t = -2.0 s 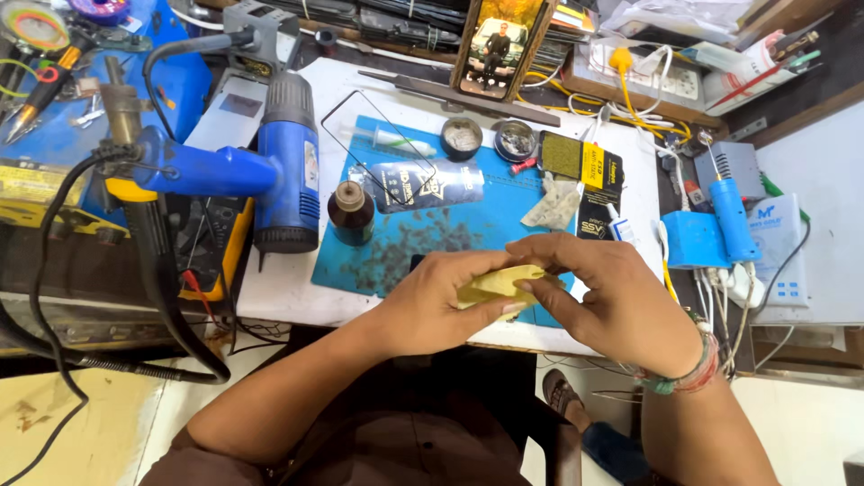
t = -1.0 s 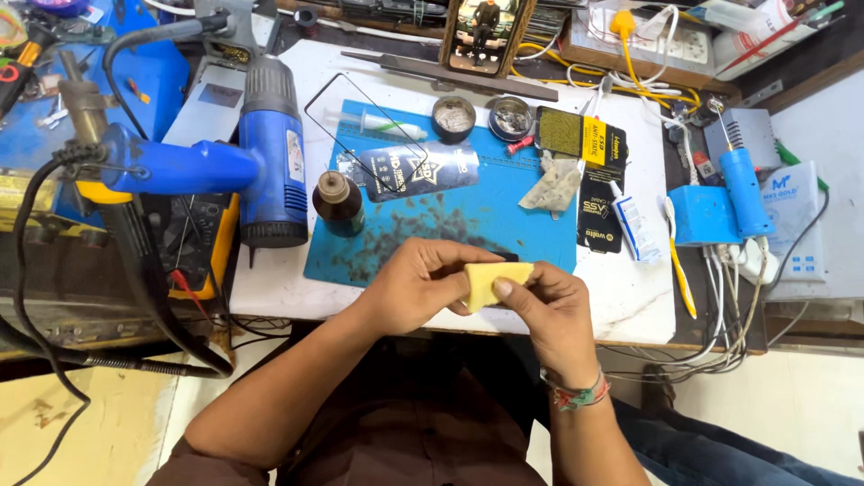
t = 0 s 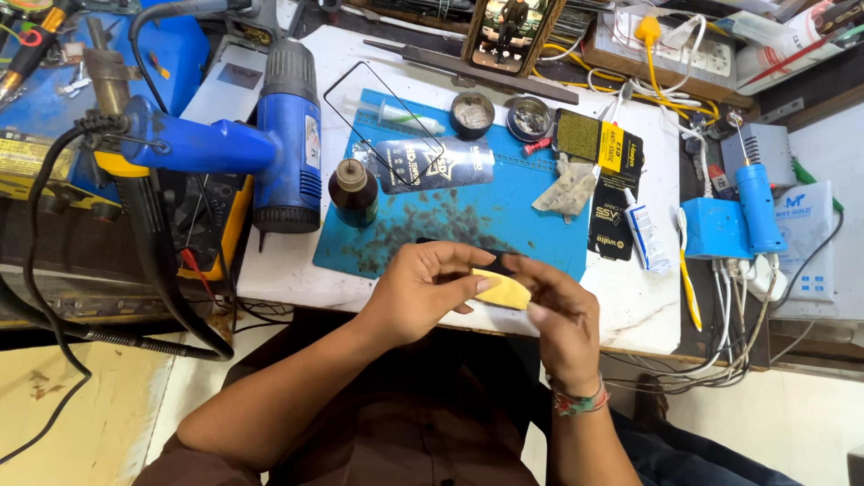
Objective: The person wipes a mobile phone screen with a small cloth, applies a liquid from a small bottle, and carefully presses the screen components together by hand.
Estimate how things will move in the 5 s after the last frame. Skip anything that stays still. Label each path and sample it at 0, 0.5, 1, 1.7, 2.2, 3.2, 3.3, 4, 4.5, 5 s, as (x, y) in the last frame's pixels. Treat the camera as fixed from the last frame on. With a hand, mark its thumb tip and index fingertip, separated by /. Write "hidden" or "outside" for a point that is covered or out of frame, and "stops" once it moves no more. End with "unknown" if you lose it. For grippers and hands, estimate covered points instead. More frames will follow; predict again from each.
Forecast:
small yellow cloth: (501, 289) (502, 287) (491, 309) (465, 308) (511, 299) (592, 280) (595, 278) (589, 276) (593, 269) (594, 267)
brown liquid bottle: (352, 192) (352, 192) (352, 192) (352, 192) (355, 186) (610, 165) (622, 162) (631, 161) (625, 171) (592, 184)
left hand: (481, 284)/(492, 263) (479, 285)/(484, 258) (476, 317)/(486, 305) (452, 330)/(466, 309) (387, 207)/(335, 154) (612, 199)/(622, 183) (617, 195)/(627, 179) (615, 201)/(625, 175) (612, 197)/(608, 188) (577, 198)/(604, 182)
right hand: (527, 297)/(518, 268) (511, 301)/(504, 287) (485, 321)/(494, 287) (459, 319)/(466, 291) (517, 309)/(521, 286) (610, 289)/(591, 282) (611, 287)/(592, 280) (604, 285)/(589, 279) (607, 281)/(596, 278) (609, 279)/(599, 274)

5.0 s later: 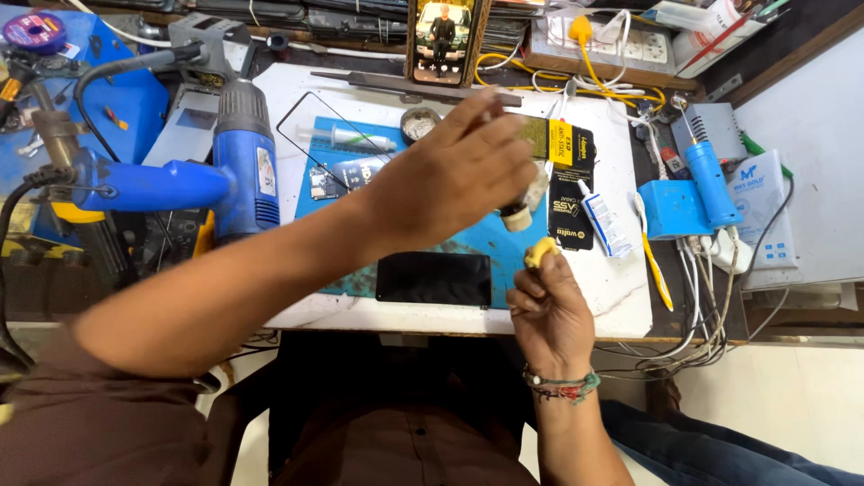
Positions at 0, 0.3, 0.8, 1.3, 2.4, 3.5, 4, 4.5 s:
small yellow cloth: (540, 251) (560, 257) (459, 263) (376, 271) (381, 259) (379, 244) hidden hidden
left hand: (499, 185)/(519, 166) (510, 206)/(504, 153) (396, 235)/(380, 199) (330, 259)/(325, 242) (326, 262)/(322, 254) (329, 268)/(327, 260) stops
right hand: (555, 260)/(546, 256) (573, 266)/(565, 260) (457, 267)/(461, 263) (393, 286)/(387, 275) (382, 257)/(383, 250) (389, 255)/(389, 249) (399, 278)/(390, 256) (395, 277)/(387, 255)

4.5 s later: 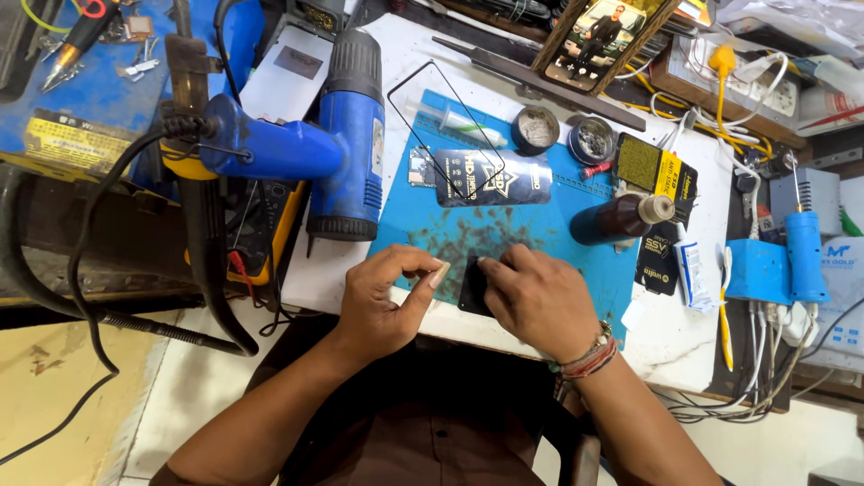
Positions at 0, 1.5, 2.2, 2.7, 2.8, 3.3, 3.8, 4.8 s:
small yellow cloth: hidden hidden (484, 269) (466, 265) (462, 296) (471, 271) (513, 259) (502, 268)
right hand: (488, 291)/(484, 265) (489, 291)/(484, 265) (483, 277)/(483, 267) (469, 299)/(468, 278) (472, 312)/(468, 284) (472, 297)/(473, 289) (519, 274)/(522, 270) (523, 284)/(515, 270)

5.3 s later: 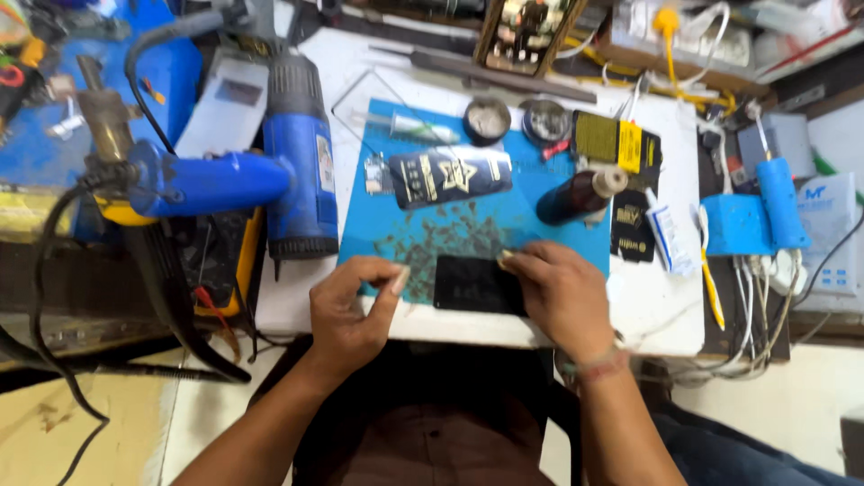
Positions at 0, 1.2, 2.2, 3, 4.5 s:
small yellow cloth: (505, 258) (391, 373) (515, 386) (458, 257) (442, 253)
black phone screen: (490, 286) (490, 286) (477, 262) (493, 272) (493, 272)
left hand: (399, 274)/(396, 266) (409, 250)/(413, 236) (468, 264)/(472, 258) (412, 320)/(413, 307) (403, 281)/(401, 268)
right hand: (509, 264)/(499, 255) (402, 386)/(399, 374) (522, 391)/(528, 380) (468, 261)/(463, 253) (452, 259)/(445, 250)

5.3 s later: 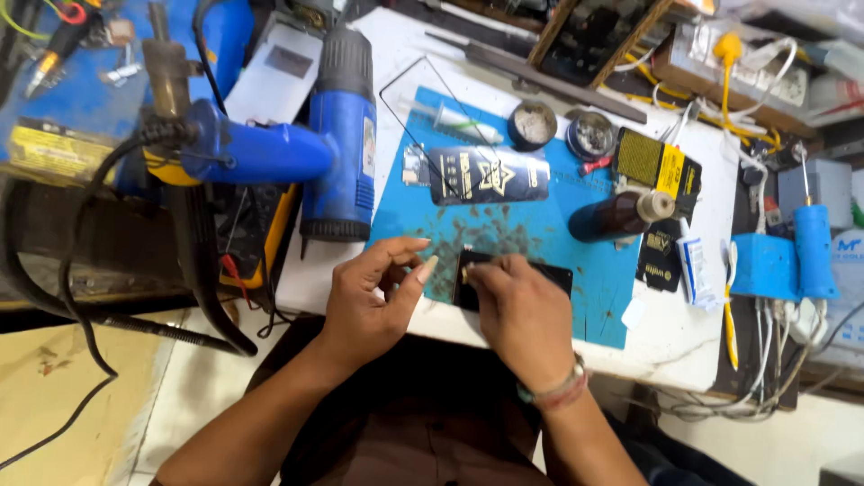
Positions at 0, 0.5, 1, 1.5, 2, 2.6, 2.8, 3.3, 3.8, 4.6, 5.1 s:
left hand: (426, 270)/(426, 244) (434, 247)/(437, 221) (435, 245)/(436, 222) (435, 247)/(437, 226) (434, 251)/(436, 230) (433, 248)/(433, 229) (438, 253)/(439, 238) stops

